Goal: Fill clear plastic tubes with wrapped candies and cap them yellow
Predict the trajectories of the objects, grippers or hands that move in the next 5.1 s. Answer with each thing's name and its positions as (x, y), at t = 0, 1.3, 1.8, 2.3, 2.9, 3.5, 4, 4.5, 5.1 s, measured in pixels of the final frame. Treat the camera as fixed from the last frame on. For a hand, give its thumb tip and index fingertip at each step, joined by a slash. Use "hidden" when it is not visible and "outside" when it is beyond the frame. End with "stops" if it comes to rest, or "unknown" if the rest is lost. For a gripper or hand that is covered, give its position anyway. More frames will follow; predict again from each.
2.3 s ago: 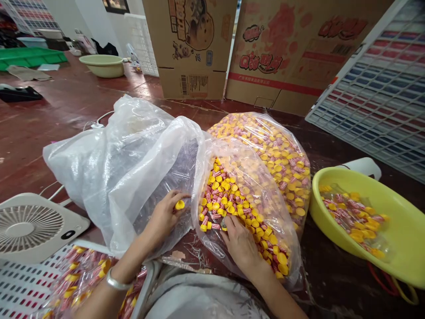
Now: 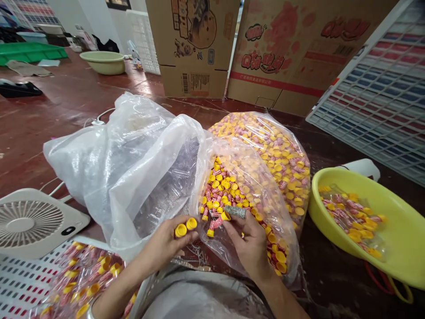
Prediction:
pink candy with yellow cap: hidden hidden (222, 223) (220, 227) (211, 226) (183, 221) (167, 218) (187, 232) (163, 195)
pink candy with yellow cap: hidden hidden hidden hidden hidden hidden (224, 225) (201, 226) hidden
clear plastic tube: hidden hidden (187, 206) (209, 239) (206, 246) hidden hidden hidden hidden
left hand: (197, 229)/(196, 229) (155, 224)/(159, 223) (192, 207)/(193, 198) (216, 246)/(215, 221) (214, 231)/(210, 212) (181, 189)/(180, 188) (184, 217)/(183, 208) (205, 234)/(203, 236) (162, 194)/(162, 190)
right hand: (224, 223)/(226, 217) (217, 235)/(212, 235) (229, 225)/(231, 219) (227, 224)/(221, 220) (210, 242)/(210, 222) (225, 211)/(222, 209) (220, 219)/(220, 218) (192, 258)/(202, 223) (238, 225)/(239, 230)

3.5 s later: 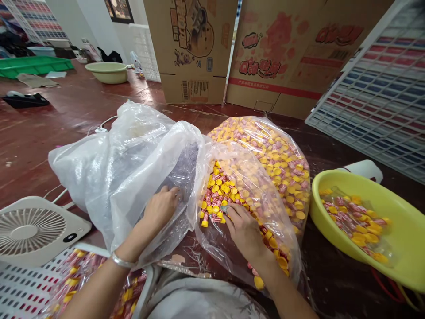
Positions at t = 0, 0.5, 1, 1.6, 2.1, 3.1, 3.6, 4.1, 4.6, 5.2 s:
pink candy with yellow cap: (182, 227) (166, 224) (185, 238) (163, 200) (169, 228) (195, 248) hidden hidden hidden hidden
pink candy with yellow cap: hidden (223, 230) (199, 231) hidden hidden hidden hidden hidden hidden hidden
pink candy with yellow cap: hidden hidden hidden hidden (236, 240) (207, 249) hidden hidden hidden hidden
left hand: (180, 194)/(180, 193) (183, 223)/(182, 213) (204, 240)/(202, 241) (162, 199)/(162, 195) (180, 228)/(182, 220) (214, 257)/(213, 256) unknown
right hand: (225, 215)/(221, 213) (219, 223)/(220, 223) (191, 265)/(201, 228) (238, 230)/(239, 235) (237, 228)/(235, 235) (193, 282)/(204, 249) (235, 242)/(231, 246) (389, 212)/(403, 212) (267, 260)/(275, 251) (259, 246)/(268, 249)

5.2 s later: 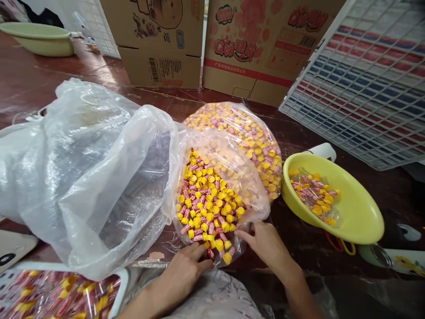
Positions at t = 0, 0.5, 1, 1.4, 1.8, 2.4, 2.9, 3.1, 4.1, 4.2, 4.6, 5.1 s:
pink candy with yellow cap: hidden hidden (217, 231) (188, 238) (190, 234) (141, 200) (149, 232) (167, 253) (147, 194) (151, 196) (158, 242) (168, 243)
pink candy with yellow cap: hidden hidden hidden hidden hidden hidden (209, 215) (199, 221) hidden hidden hidden hidden
pink candy with yellow cap: hidden hidden hidden hidden hidden hidden hidden hidden hidden hidden (210, 224) (185, 233)
clear plastic tube: hidden hidden hidden hidden hidden hidden (166, 226) (183, 242) hidden hidden hidden hidden
clear plastic tube: hidden hidden hidden hidden hidden hidden hidden hidden hidden hidden (173, 234) (182, 253)
left hand: (206, 266)/(211, 269) (159, 218)/(168, 215) (157, 183)/(161, 179) (193, 248)/(196, 246) (200, 241)/(195, 250) (143, 200)/(142, 201) (173, 231)/(173, 222) (185, 242)/(190, 231) (149, 203)/(160, 199) (152, 201)/(160, 200) (171, 237)/(176, 228) (189, 243)/(189, 243)
right hand: (238, 230)/(246, 231) (210, 244)/(206, 245) (219, 232)/(219, 231) (194, 235)/(191, 231) (175, 260)/(184, 234) (219, 220)/(218, 224) (208, 216)/(208, 216) (205, 214)/(202, 210) (215, 219)/(215, 223) (213, 225)/(213, 228) (214, 220)/(216, 229) (180, 264)/(186, 236)

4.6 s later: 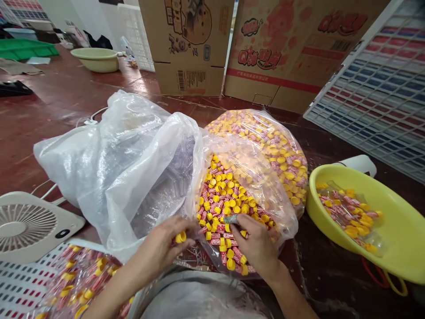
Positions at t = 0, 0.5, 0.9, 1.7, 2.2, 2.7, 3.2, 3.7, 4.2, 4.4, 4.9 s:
pink candy with yellow cap: (181, 237) (190, 240) (164, 265) hidden hidden hidden hidden hidden hidden hidden hidden
pink candy with yellow cap: (229, 228) (206, 233) (178, 261) hidden hidden hidden hidden hidden hidden hidden hidden
pink candy with yellow cap: hidden hidden hidden (215, 229) (210, 216) (204, 229) (177, 185) (168, 213) (191, 238) (194, 236) (153, 201)
pink candy with yellow cap: hidden hidden hidden hidden hidden hidden hidden (222, 219) (205, 238) (205, 240) (191, 237)
clear plastic tube: (194, 232) (203, 252) hidden hidden hidden hidden hidden hidden hidden hidden hidden
clear plastic tube: hidden hidden hidden hidden (187, 234) (202, 245) hidden hidden hidden hidden hidden
left hand: (192, 235)/(196, 227) (211, 243)/(209, 243) (176, 270)/(178, 263) (169, 192)/(178, 190) (188, 238)/(184, 233) (210, 238)/(214, 234) (181, 188)/(180, 189) (180, 219)/(183, 216) (207, 252)/(205, 247) (215, 254)/(212, 245) (146, 197)/(151, 197)
right hand: (233, 224)/(235, 234) (201, 262)/(207, 235) (203, 260)/(210, 226) (219, 227)/(217, 231) (217, 218)/(217, 211) (192, 257)/(202, 225) (232, 218)/(229, 220) (228, 214)/(231, 223) (201, 254)/(209, 238) (192, 260)/(204, 240) (218, 228)/(215, 231)

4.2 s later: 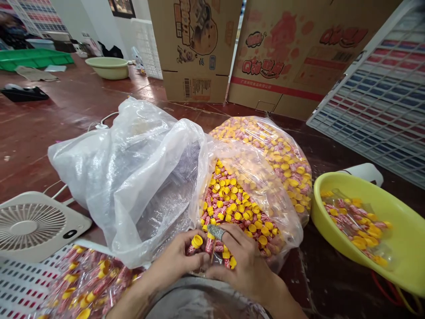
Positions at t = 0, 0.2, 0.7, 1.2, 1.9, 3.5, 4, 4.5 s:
white plastic bag of clear tubes: (131, 176) (131, 176) (131, 176) (131, 176) (131, 176) (131, 176) (140, 182) (125, 179)
pink candy with yellow cap: (196, 243) (199, 240) (158, 204) (175, 242) (183, 247) hidden hidden hidden
pink candy with yellow cap: (210, 243) (210, 245) (196, 242) (183, 239) (189, 243) hidden hidden hidden
left hand: (212, 257)/(210, 252) (220, 259)/(216, 250) (152, 200)/(157, 200) (189, 242)/(191, 236) (192, 250)/(197, 245) unknown
right hand: (206, 259)/(214, 243) (196, 266)/(209, 245) (222, 233)/(219, 237) (213, 231)/(218, 233) (216, 235)/(217, 237) (214, 245)/(209, 247) (220, 226)/(214, 217) (151, 159)/(139, 149)

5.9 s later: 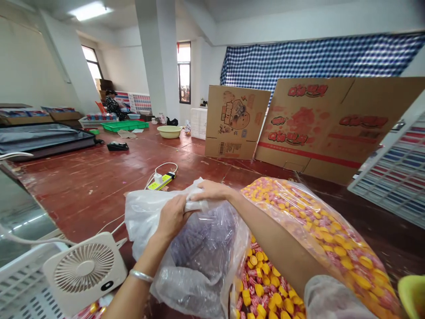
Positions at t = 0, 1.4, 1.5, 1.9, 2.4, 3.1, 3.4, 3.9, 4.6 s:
white plastic bag of clear tubes: (187, 244) (191, 229) (189, 236) (192, 237) (194, 233) stops
left hand: (197, 207)/(192, 196) (183, 238)/(180, 229) (184, 248)/(182, 240) outside outside outside outside outside outside

